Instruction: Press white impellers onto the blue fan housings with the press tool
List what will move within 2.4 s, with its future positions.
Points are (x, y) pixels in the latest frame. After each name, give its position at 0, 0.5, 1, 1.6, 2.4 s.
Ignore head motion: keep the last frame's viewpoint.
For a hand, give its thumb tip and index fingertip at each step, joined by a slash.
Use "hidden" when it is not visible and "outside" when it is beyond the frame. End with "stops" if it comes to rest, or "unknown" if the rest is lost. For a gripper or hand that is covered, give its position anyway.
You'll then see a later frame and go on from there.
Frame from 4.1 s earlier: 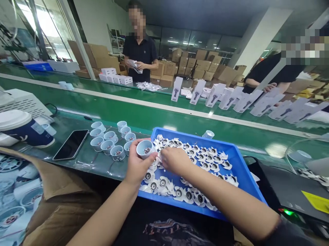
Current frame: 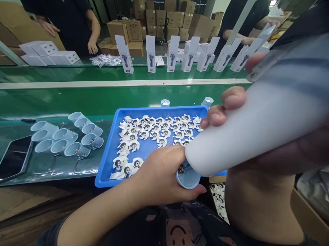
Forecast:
white cylindrical press tool: (265, 116) (250, 126) (228, 139) stops
light blue fan housing: (188, 176) (143, 154) (81, 144) (67, 151) (83, 175)
white impeller: hidden hidden hidden (140, 168) (119, 166)
left hand: (199, 187)/(195, 167) (158, 165)/(154, 138) (86, 138)/(84, 130) (102, 144)/(93, 132) (122, 169)/(120, 153)

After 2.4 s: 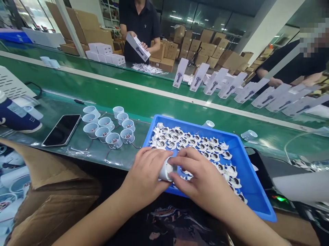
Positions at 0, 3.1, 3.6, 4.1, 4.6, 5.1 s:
white cylindrical press tool: (303, 187) hidden outside outside stops
light blue fan housing: (166, 169) (213, 122) stops
light blue fan housing: (127, 136) (232, 200) (185, 164) (163, 151) (163, 154) (181, 166)
white impeller: hidden hidden hidden hidden (227, 175) (215, 168)
left hand: (169, 172)/(174, 157) (247, 214)/(245, 191) (197, 175)/(194, 153) (176, 156)/(169, 145) (175, 159)/(168, 146) (187, 177)/(186, 154)

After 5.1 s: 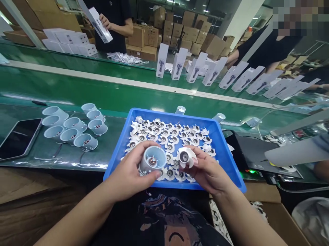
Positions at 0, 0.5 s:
light blue fan housing: (153, 160) (167, 172)
white impeller: (186, 157) (172, 172)
left hand: (157, 171)/(157, 147) (169, 178)/(179, 158)
right hand: (188, 159)/(182, 152) (175, 174)/(169, 169)

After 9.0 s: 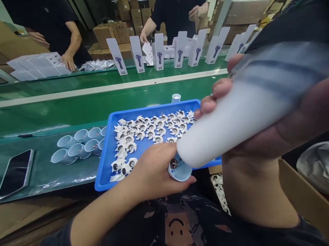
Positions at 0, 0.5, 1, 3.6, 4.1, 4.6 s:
white cylindrical press tool: (249, 106) (254, 108) (259, 109) hidden hidden (278, 123)
light blue fan housing: (180, 169) (159, 159) (116, 151) (151, 101) stops
light blue fan housing: (61, 156) (61, 156) (61, 156) hidden (45, 165) (103, 178)
left hand: (191, 176)/(185, 161) (166, 169)/(164, 146) (133, 151)/(125, 142) (107, 119)/(109, 108) (60, 166)/(51, 155) (126, 173)/(112, 149)

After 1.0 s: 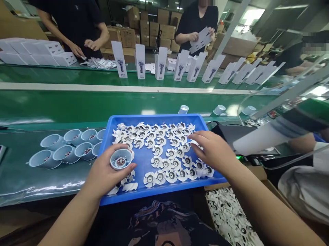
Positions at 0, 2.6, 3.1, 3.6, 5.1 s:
white cylindrical press tool: (267, 135) hidden hidden (295, 155) (245, 148)
light blue fan housing: (121, 160) (164, 110) stops
light blue fan housing: (44, 160) hidden (27, 168) (114, 201) (118, 160)
left hand: (136, 161)/(127, 149) (112, 121)/(114, 110) (43, 168)/(35, 154) (130, 188)/(120, 158) (133, 159)/(125, 144)

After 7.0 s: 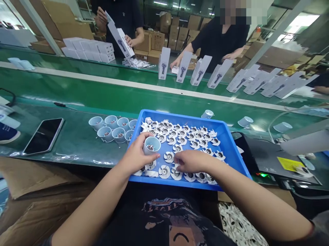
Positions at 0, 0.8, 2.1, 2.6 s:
light blue fan housing: (152, 146) (178, 164) (182, 110) (182, 110)
light blue fan housing: (96, 123) (96, 123) (96, 123) (89, 120)
left hand: (160, 154)/(154, 138) (179, 167)/(185, 155) (117, 107)/(119, 98) (92, 118)/(87, 111)

